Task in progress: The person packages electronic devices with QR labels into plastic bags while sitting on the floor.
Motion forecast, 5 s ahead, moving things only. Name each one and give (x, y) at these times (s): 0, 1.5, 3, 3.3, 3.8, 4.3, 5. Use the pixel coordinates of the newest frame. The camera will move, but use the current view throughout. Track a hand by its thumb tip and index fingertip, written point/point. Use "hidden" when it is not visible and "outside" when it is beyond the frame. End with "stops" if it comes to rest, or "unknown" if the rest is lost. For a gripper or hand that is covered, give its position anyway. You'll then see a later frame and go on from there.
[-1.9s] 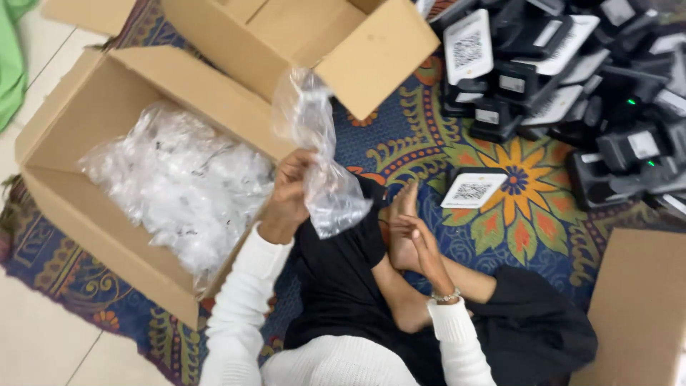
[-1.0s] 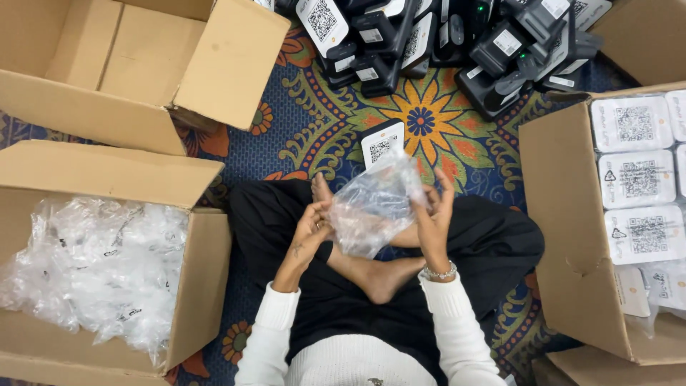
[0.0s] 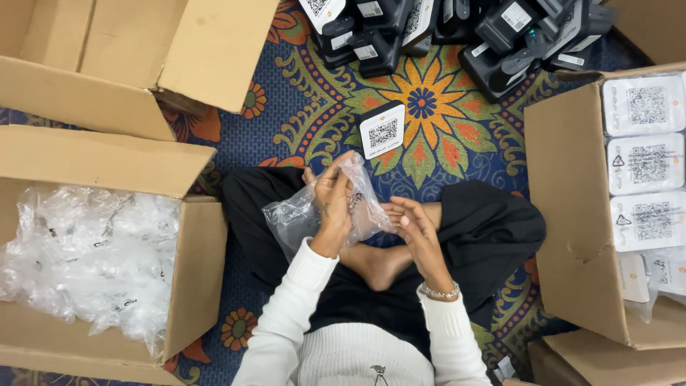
clear plastic bag: (327, 212) (376, 229) (383, 231) (378, 233) (379, 238) (325, 213) (340, 198)
left hand: (348, 168)/(351, 156) (349, 181)/(341, 162) (343, 190)/(343, 188) (334, 187)/(333, 186) (405, 174)/(403, 164) (336, 125)/(335, 128) (352, 134)/(350, 135)
right hand: (401, 218)/(392, 201) (430, 181)/(425, 181) (444, 187)/(447, 188) (433, 186)/(435, 186) (413, 179)/(417, 174) (390, 231)/(398, 205) (356, 233)/(364, 215)

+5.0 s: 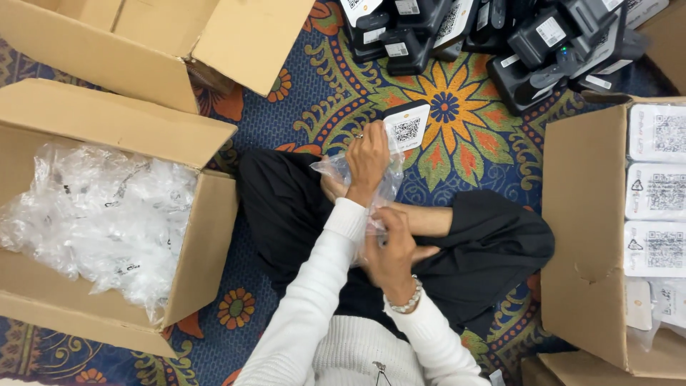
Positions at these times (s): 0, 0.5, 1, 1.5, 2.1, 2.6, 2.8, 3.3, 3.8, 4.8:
clear plastic bag: (362, 188) (394, 200) (376, 182) (374, 174) (357, 161) (353, 158) (355, 156) (380, 147) (393, 140) (325, 136)
left hand: (381, 126)/(378, 126) (339, 137)/(337, 138) (317, 141)/(315, 142) (313, 141)/(317, 127) (315, 142)/(314, 129) (303, 135)/(306, 119) (316, 136)/(317, 125) (332, 139)/(329, 136) (321, 128)/(320, 125) (247, 141)/(254, 138)
right hand: (376, 223)/(387, 206) (458, 195)/(465, 189) (433, 171)/(438, 166) (433, 165)/(438, 160) (393, 195)/(381, 179) (417, 194)/(413, 187) (426, 195)/(422, 191) (443, 187)/(436, 187) (446, 192)/(435, 193) (427, 138)/(412, 139)

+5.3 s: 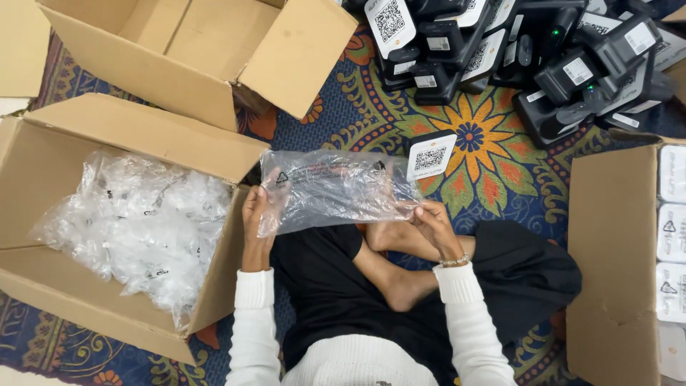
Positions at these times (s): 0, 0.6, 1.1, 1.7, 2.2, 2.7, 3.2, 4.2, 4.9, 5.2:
clear plastic bag: (337, 191) (350, 184) (323, 211) (323, 211) (299, 146) (318, 132) (333, 164) (349, 161) (397, 203) (412, 190)
black device with white QR label: (430, 157) (430, 157) (430, 157) (430, 157) (430, 157) (432, 164) (497, 233) (419, 206) (390, 188) (406, 174)
left hand: (261, 190)/(267, 196) (279, 183)/(283, 186) (412, 199)/(389, 172) (387, 171)/(382, 171) (391, 171)/(372, 131) (386, 164)/(384, 130) (393, 185)/(414, 138) (406, 223)/(434, 178) (448, 277)/(459, 244) (443, 273)/(457, 253)
right hand: (419, 210)/(410, 209) (426, 219)/(428, 218) (401, 222)/(396, 199) (387, 230)/(385, 208) (419, 164)/(419, 140) (439, 175)/(449, 155) (492, 195)/(479, 186) (435, 201)/(421, 191) (417, 230)/(429, 214) (415, 207)/(437, 191)

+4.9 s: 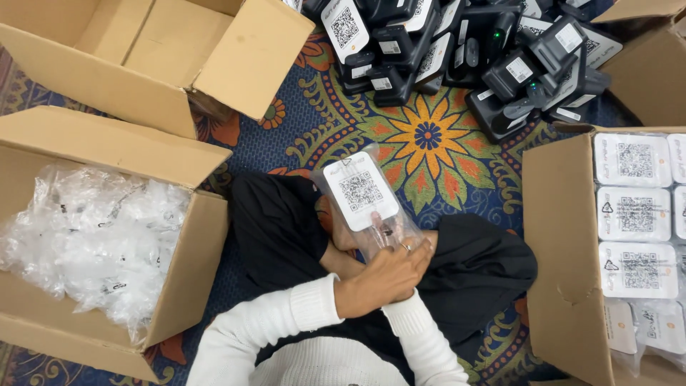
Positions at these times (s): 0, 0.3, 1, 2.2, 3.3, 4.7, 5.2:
clear plastic bag: (364, 204) (377, 191) (388, 179) (394, 187) (386, 174) (378, 198) (394, 258)
black device with white QR label: (360, 191) (373, 176) (388, 176) (394, 187) (386, 174) (376, 198) (393, 258)
left hand: (413, 271)/(421, 239) (408, 269)/(421, 248) (385, 219)/(391, 205) (361, 201)/(352, 185) (358, 174)/(385, 152) (373, 211)/(361, 204) (406, 260)/(424, 211)
right hand: (387, 230)/(399, 215) (383, 208)/(403, 191) (395, 199)/(422, 180) (424, 206)/(440, 198) (423, 190)/(411, 170) (392, 214)/(401, 208) (416, 240)/(420, 229)

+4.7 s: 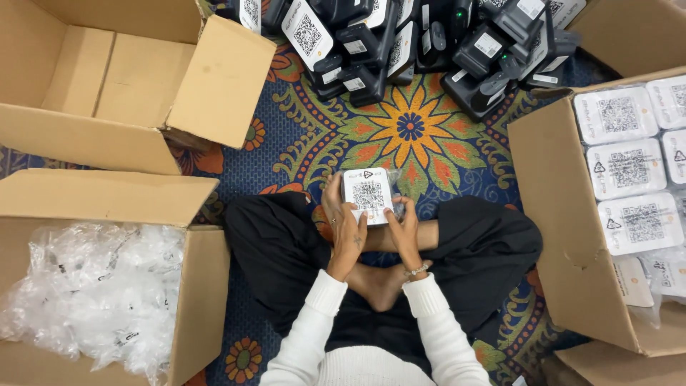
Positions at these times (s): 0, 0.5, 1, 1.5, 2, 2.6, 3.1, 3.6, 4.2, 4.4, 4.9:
clear plastic bag: (370, 196) (393, 254) (411, 264) (453, 222) outside outside outside outside stops
black device with white QR label: (368, 196) (393, 254) (411, 264) (453, 222) outside outside outside outside stops
left hand: (367, 210)/(354, 205) (407, 253)/(416, 202) (409, 251)/(412, 232) (445, 206)/(443, 205) (494, 243)/(500, 215) (484, 239)/(492, 213) (485, 239)/(493, 213) (483, 240)/(493, 214) (480, 239)/(489, 214) stops
right hand: (387, 209)/(395, 201) (413, 232)/(415, 220) (428, 239)/(431, 223) (470, 227)/(469, 222) outside outside outside (662, 139)/outside (650, 149)/(680, 136) (623, 154)/(677, 155) (592, 165)/(660, 155)

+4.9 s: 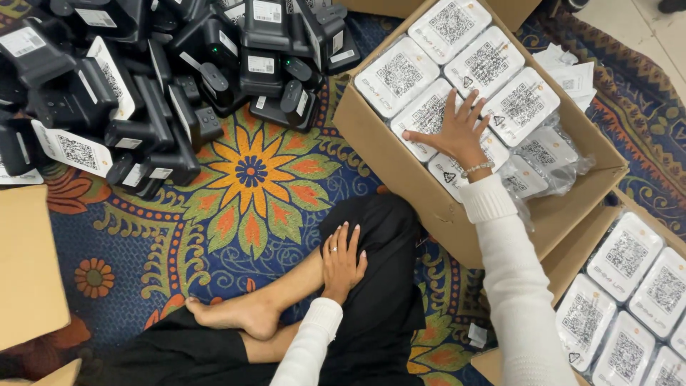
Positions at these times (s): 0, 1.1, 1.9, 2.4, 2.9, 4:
black device with white QR label: (73, 149) (73, 149) (73, 149) (73, 149) (78, 170) (238, 262)
left hand: (364, 252)/(356, 226) (319, 285)/(305, 266) (148, 225)/(139, 214) (34, 174)/outside (25, 189)/outside (218, 228)/(218, 233)
right hand: (406, 139)/(457, 92) (374, 196)/(405, 164) (254, 288)/(263, 226) (249, 291)/(254, 229) (250, 289)/(255, 226) (276, 248)/(285, 220)

